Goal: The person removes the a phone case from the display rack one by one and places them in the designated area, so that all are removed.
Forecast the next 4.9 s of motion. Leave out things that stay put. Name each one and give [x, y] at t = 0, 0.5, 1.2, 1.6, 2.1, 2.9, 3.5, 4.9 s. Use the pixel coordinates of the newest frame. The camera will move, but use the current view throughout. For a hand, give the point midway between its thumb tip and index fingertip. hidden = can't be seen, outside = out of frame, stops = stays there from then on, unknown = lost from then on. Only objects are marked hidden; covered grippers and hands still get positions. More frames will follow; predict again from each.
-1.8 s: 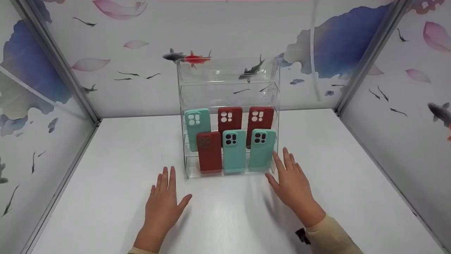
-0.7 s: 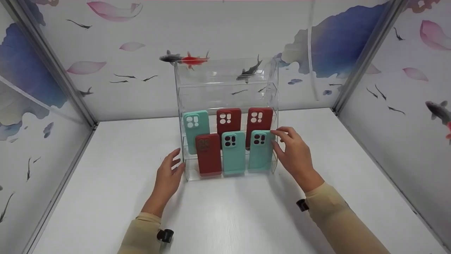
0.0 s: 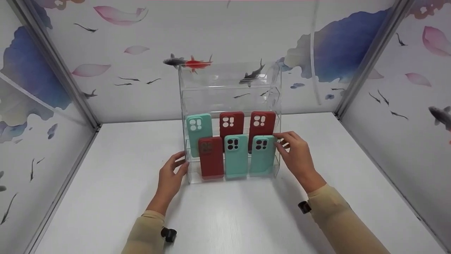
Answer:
teal phone case: [263, 155] [263, 156] [258, 148] [235, 172] [212, 204] [201, 222] [202, 226] [202, 228]
right hand: [277, 140] [277, 140] [272, 134] [249, 152] [224, 177] [212, 193] [212, 198] [220, 185]

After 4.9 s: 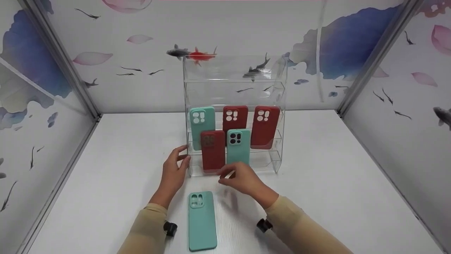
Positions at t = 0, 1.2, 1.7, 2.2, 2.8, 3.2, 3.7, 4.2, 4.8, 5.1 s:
teal phone case: [238, 150] [238, 150] [239, 150] [239, 151] [240, 143] [236, 157] [231, 183] [229, 200] [229, 215] [229, 216]
right hand: [222, 179] [251, 133] [251, 134] [252, 136] [254, 132] [250, 139] [243, 160] [240, 175] [236, 189] [236, 190]

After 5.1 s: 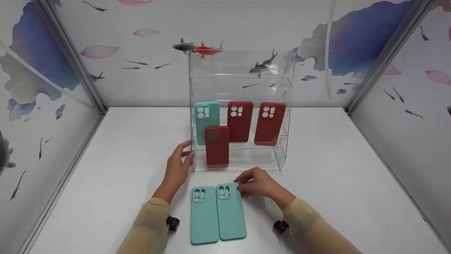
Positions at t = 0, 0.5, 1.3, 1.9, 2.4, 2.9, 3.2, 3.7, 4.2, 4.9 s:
red phone case: [217, 147] [217, 147] [217, 147] [217, 147] [217, 147] [217, 147] [217, 147] [217, 147] [219, 148] [228, 141]
right hand: [239, 186] [240, 187] [239, 187] [238, 155] [237, 133] [232, 130] [230, 131] [230, 132] [232, 134] [242, 127]

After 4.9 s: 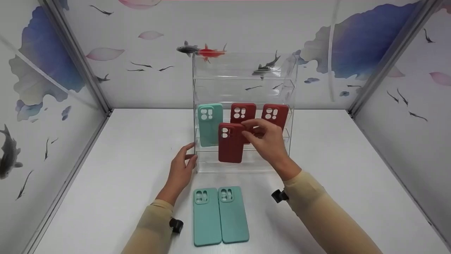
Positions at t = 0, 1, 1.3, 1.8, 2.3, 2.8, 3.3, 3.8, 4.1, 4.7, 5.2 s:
red phone case: [231, 143] [256, 175] [259, 185] [259, 199] [259, 208] [259, 212] stops
right hand: [245, 129] [266, 153] [269, 161] [268, 174] [267, 183] [265, 186] [264, 188] [264, 190] [265, 190] [268, 174] [276, 147]

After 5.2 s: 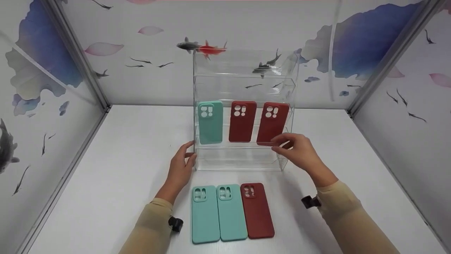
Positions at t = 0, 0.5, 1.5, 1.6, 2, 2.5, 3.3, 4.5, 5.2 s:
red phone case: [273, 124] [273, 124] [272, 125] [272, 125] [273, 125] [275, 121] [279, 134] [282, 181] [282, 198]
right hand: [276, 146] [291, 118] [288, 109] [289, 109] [290, 112] [294, 110] [297, 119] [291, 158] [288, 173]

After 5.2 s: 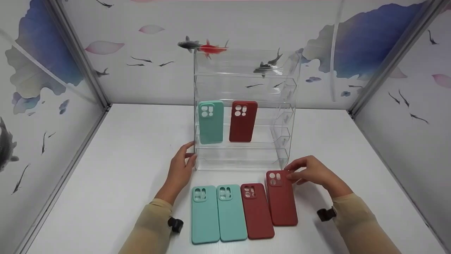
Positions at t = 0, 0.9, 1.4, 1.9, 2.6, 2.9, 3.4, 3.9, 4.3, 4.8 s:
red phone case: [282, 198] [282, 207] stops
red phone case: [243, 121] [243, 121] [243, 121] [243, 121] [243, 121] [243, 121] [243, 122] [244, 122] [246, 121] [258, 122]
right hand: [288, 173] [285, 183] [284, 182] [272, 159] [268, 119] [264, 109] [258, 106] [260, 107] [264, 108] [278, 108]

